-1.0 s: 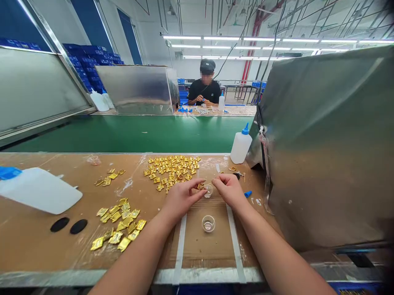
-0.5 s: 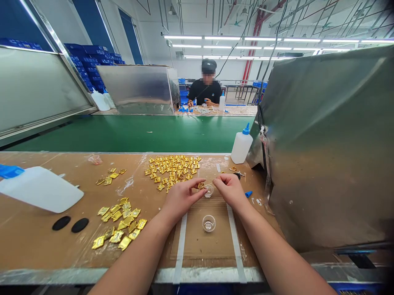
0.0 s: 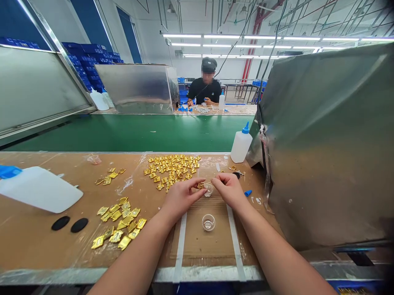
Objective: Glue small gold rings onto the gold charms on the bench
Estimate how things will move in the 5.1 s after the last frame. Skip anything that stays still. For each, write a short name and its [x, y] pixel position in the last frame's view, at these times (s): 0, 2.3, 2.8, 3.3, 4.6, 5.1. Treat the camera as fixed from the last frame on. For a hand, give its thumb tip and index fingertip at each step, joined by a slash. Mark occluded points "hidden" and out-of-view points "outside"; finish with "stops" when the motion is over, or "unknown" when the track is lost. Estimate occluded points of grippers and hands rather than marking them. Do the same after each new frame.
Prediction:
gold rectangular charm: [201, 185] hidden [191, 172] [191, 177] [194, 169] [195, 170]
small gold ring: hidden hidden hidden outside [218, 152] [218, 153]

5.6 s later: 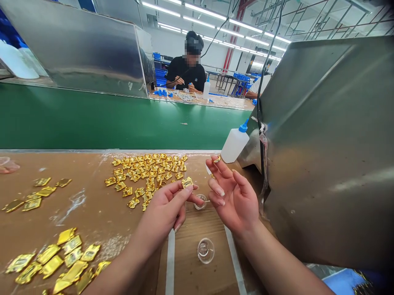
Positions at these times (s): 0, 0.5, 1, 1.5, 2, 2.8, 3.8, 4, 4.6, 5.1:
gold rectangular charm: [187, 183] [187, 183] [191, 187] [192, 187] [198, 204] [194, 218] [201, 208] [200, 205] [199, 205] [204, 202]
small gold ring: [217, 160] [217, 161] [220, 177] [216, 162] [212, 165] [201, 191] [200, 198] [201, 195] [200, 196] [203, 193]
left hand: [195, 185]/[197, 192] [196, 187]/[196, 195] [199, 189]/[198, 200] [202, 192]/[201, 201] [203, 211]/[196, 225] [197, 226]/[189, 236] [197, 203]/[203, 206] [195, 200]/[203, 205] [195, 199]/[201, 205] [198, 195]/[200, 216]
right hand: [231, 169]/[214, 158] [232, 170]/[214, 158] [225, 171]/[218, 181] [229, 164]/[215, 160] [219, 179]/[206, 162] [197, 232]/[192, 190] [200, 222]/[194, 197] [199, 217]/[193, 196] [195, 212]/[192, 199] [198, 206]/[194, 198]

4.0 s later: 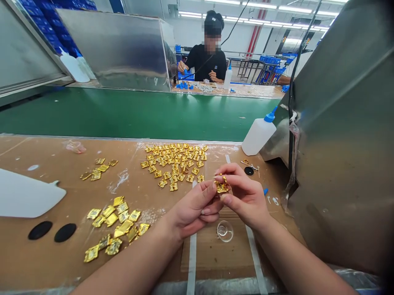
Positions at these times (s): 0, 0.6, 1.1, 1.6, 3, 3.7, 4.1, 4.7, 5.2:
left hand: [218, 183]/[224, 190] [218, 182]/[223, 190] [221, 179]/[222, 199] [228, 187]/[231, 185] [222, 191]/[231, 175] [218, 188]/[228, 173] [215, 189]/[226, 175] [212, 189]/[230, 175] [210, 188]/[227, 173]
right hand: [221, 199]/[216, 179] [217, 194]/[216, 181] [220, 190]/[217, 181] [223, 187]/[219, 182] [231, 180]/[226, 187] [227, 174]/[227, 188] [228, 179]/[226, 191] [232, 182]/[229, 193] [232, 178]/[224, 188]

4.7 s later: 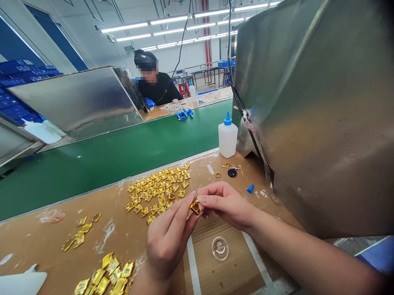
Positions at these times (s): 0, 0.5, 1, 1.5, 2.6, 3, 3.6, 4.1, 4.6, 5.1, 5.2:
gold rectangular charm: [195, 208] [194, 205] [191, 203] [191, 202] [191, 202] [193, 205] [190, 198] stops
small gold ring: [198, 204] [198, 202] [193, 196] [193, 195] [193, 198] [192, 199] [193, 201] stops
left hand: [191, 212]/[195, 196] [190, 210]/[195, 193] [193, 206]/[197, 196] [189, 200]/[196, 222] [188, 195]/[199, 210] [188, 199]/[193, 214] [190, 210]/[192, 194] stops
right hand: [197, 202]/[202, 213] [197, 198]/[197, 209] [197, 205]/[189, 208] [198, 207]/[194, 201] [198, 202]/[195, 196] [192, 203]/[198, 210] [189, 206]/[198, 205] [188, 210]/[199, 208] [190, 207]/[198, 208] [190, 204]/[196, 209] [191, 203]/[197, 211]

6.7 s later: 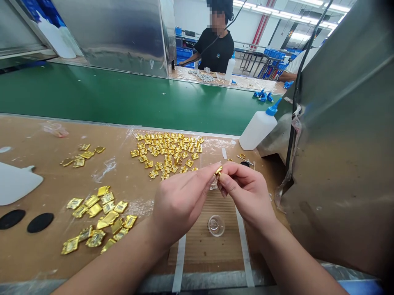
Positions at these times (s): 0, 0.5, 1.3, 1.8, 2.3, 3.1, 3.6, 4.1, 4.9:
gold rectangular charm: [219, 170] [219, 171] [213, 173] [200, 169] [200, 167] [214, 180] [218, 181] [218, 173] [217, 173]
small gold ring: [219, 175] [218, 176] [215, 179] [194, 171] [194, 169] [215, 189] [220, 189] [219, 178] [217, 178]
left hand: [208, 182]/[223, 167] [207, 182]/[223, 167] [210, 182]/[218, 172] [205, 168]/[201, 166] [206, 166]/[203, 165] [208, 186]/[218, 176] [207, 188]/[229, 178] [206, 184]/[226, 169] [208, 184]/[224, 170]
right hand: [218, 175]/[221, 185] [218, 176]/[221, 186] [215, 179]/[217, 185] [235, 176]/[226, 185] [226, 185]/[221, 191] [220, 191]/[215, 191] [225, 192]/[224, 191] [223, 177]/[220, 188] [221, 179]/[218, 187]

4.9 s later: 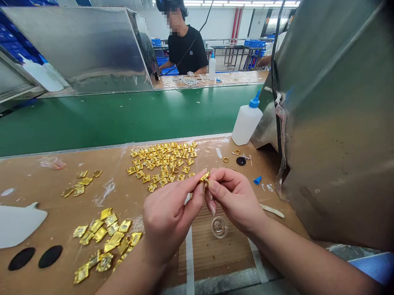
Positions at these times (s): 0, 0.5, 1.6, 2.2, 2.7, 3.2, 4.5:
gold rectangular charm: [205, 177] [204, 177] [204, 179] [200, 176] [202, 176] [202, 178] [194, 178]
small gold ring: [206, 183] [206, 182] [206, 184] [202, 182] [203, 183] [203, 184] [186, 181]
left hand: [200, 189]/[210, 174] [195, 191]/[211, 173] [198, 186]/[204, 180] [195, 182]/[202, 175] [197, 184]/[206, 176] [198, 186]/[205, 179] [197, 178]/[194, 179]
right hand: [207, 184]/[209, 191] [203, 184]/[210, 189] [204, 181]/[210, 190] [200, 189]/[205, 189] [201, 188]/[206, 191] [201, 188]/[207, 193] [207, 202]/[207, 185]

